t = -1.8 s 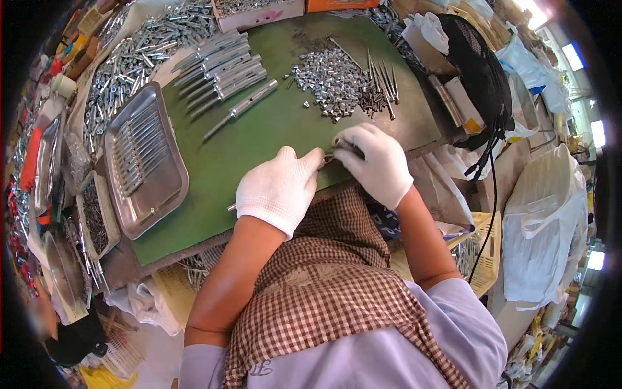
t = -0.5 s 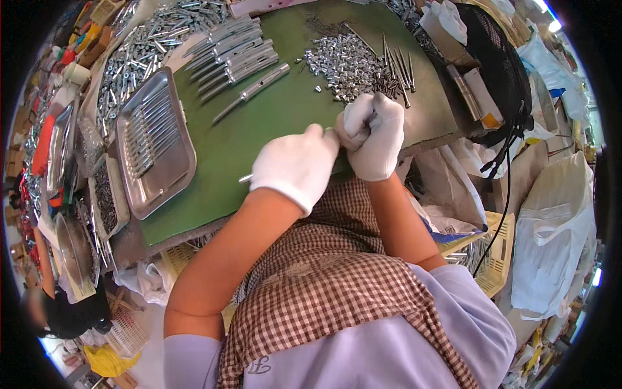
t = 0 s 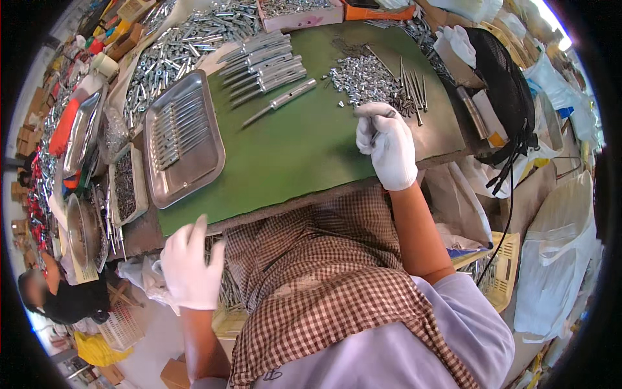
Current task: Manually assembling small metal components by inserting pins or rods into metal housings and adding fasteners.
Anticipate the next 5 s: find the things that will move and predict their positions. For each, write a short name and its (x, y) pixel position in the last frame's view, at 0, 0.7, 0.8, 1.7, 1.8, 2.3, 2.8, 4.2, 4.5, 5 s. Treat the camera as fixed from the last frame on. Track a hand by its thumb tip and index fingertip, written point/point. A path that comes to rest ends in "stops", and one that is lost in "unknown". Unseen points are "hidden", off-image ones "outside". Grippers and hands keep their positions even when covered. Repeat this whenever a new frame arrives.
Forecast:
metal housing with rod: (282, 100) (291, 140) (307, 157) (323, 169) stops
small metal punch tool: (374, 131) (382, 142) (375, 136) (391, 116) (382, 106) (378, 104) (385, 129) (375, 155) (377, 156) (397, 124)
left hand: (220, 237)/(208, 212) (314, 140)/(309, 126) (330, 157)/(326, 140) (341, 169)/(347, 159) (342, 168)/(348, 159) (343, 166)/(348, 157) (345, 167)/(349, 157) (345, 169)/(349, 157) (346, 169)/(352, 154) (345, 170)/(354, 156)
right hand: (377, 120)/(362, 110) (373, 141)/(358, 140) (372, 138)/(354, 139) (383, 116)/(384, 110) (376, 110)/(380, 106) (377, 106)/(377, 99) (377, 133)/(376, 121) (370, 158)/(372, 150) (368, 161)/(374, 152) (410, 104)/(390, 132)

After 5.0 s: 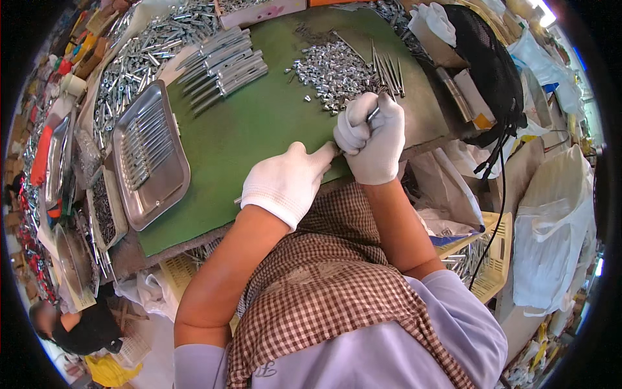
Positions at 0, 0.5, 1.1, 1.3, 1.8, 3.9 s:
small metal punch tool: (372, 115) (375, 118) (207, 116) (186, 123) (205, 146) (388, 111)
left hand: (320, 168)/(329, 152) (316, 168)/(310, 159) (226, 221)/(224, 201) (242, 196)/(242, 179) (236, 194)/(236, 183) (322, 159)/(322, 137)
right hand: (385, 92)/(364, 125) (390, 97)/(364, 129) (202, 129)/(200, 115) (192, 135)/(183, 109) (214, 161)/(214, 136) (381, 121)/(379, 113)

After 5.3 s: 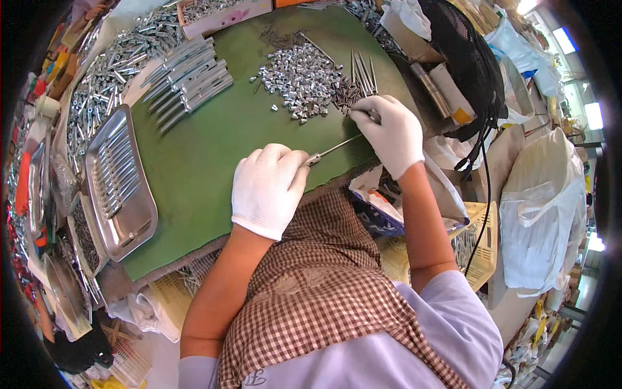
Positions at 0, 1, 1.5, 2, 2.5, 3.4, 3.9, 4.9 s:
small metal punch tool: (373, 116) (354, 128) (348, 153) (342, 180) (342, 175) (336, 132) (344, 133) hidden
thick metal cylinder: (431, 90) (431, 90) (431, 90) (431, 90) (431, 90) (431, 90) (431, 90) (376, 158)
right hand: (354, 118)/(357, 112) (345, 129)/(344, 126) (326, 160)/(319, 150) (343, 166)/(326, 141) (343, 161)/(323, 149) (328, 103)/(325, 138) (344, 104)/(339, 139) (371, 186)/(371, 136)

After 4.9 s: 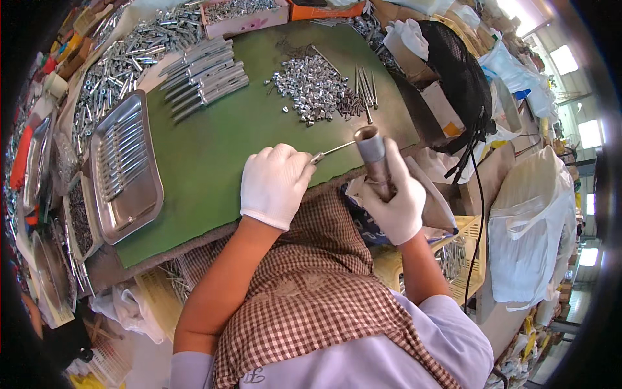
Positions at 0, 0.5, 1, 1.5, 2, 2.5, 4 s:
metal housing with rod: (294, 169) (294, 171) (290, 170) (285, 177) (248, 175) (247, 176) hidden
metal housing with rod: hidden hidden hidden hidden (212, 98) (212, 98) (222, 144)
small metal punch tool: hidden hidden hidden hidden hidden (351, 166) (326, 149)
thick metal cylinder: (374, 160) (381, 136) (417, 105) stops
long thin metal pin: (339, 148) (341, 141) (339, 141) (325, 161) (301, 158) (302, 165) hidden
left hand: (309, 167)/(305, 163) (307, 168)/(303, 165) (307, 165)/(304, 160) (302, 170)/(297, 165) (256, 175)/(252, 168) (271, 175)/(269, 170) (226, 149)/(226, 131)
right hand: (368, 187)/(370, 140) (373, 167)/(391, 117) (397, 151)/(390, 143) (321, 166)/(318, 156) (384, 172)/(382, 163) (345, 165)/(337, 151) (321, 150)/(312, 138)

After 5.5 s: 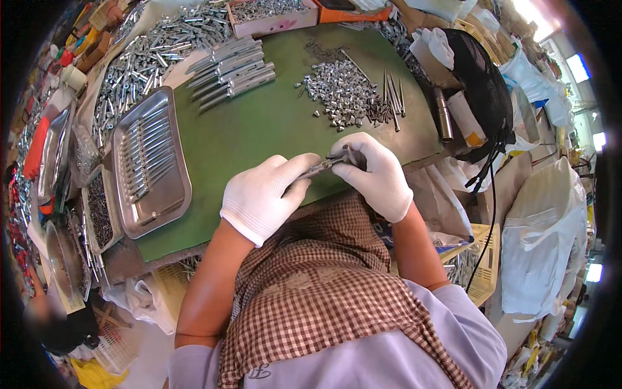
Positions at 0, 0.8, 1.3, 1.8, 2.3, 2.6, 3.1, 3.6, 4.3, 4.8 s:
metal housing with rod: (296, 179) (299, 182) (299, 181) (299, 180) (300, 183) (299, 184) (296, 184) (297, 181) (282, 193) hidden
small metal punch tool: (350, 155) (346, 115) (369, 127) (371, 121) (368, 140) (362, 143) (351, 164) (374, 132) (376, 134) (348, 130)
left hand: (302, 181)/(312, 162) (318, 177)/(320, 167) (317, 177)/(318, 168) (319, 176)/(320, 167) (319, 179)/(320, 168) (318, 180)/(319, 169) (320, 180)/(321, 167) (319, 180)/(326, 163) (301, 190)/(294, 179) (232, 115)/(221, 93)
right hand: (337, 169)/(337, 153) (355, 120)/(350, 110) (360, 130)/(362, 123) (361, 126)/(362, 116) (354, 145)/(358, 137) (353, 147)/(355, 141) (342, 169)/(346, 159) (370, 121)/(353, 132) (388, 116)/(362, 142) (336, 136)/(320, 127)

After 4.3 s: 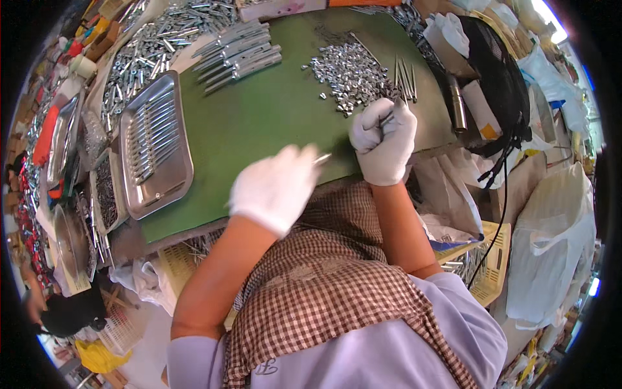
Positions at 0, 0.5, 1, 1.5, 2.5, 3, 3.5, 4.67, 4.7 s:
metal housing with rod: (245, 72) (245, 72) (245, 72) (245, 72) (295, 166) (312, 166) (304, 170) (299, 169) (299, 170)
bunch of metal housings: (237, 54) (237, 54) (244, 64) (253, 93) (248, 83) stops
small metal punch tool: (387, 120) (357, 114) (337, 127) (326, 125) (356, 145) (366, 144) (375, 113) (379, 116) (377, 118)
left hand: (307, 175)/(300, 163) (236, 97)/(225, 75) (262, 34)/(245, 41) (277, 63)/(257, 57) (313, 171)/(308, 153) (312, 171)/(327, 151) (320, 166)/(323, 154) stops
right hand: (399, 102)/(371, 128) (344, 120)/(328, 111) (328, 129)/(318, 119) (322, 126)/(314, 118) (347, 153)/(335, 151) (358, 148)/(354, 152) (370, 119)/(378, 113) stops

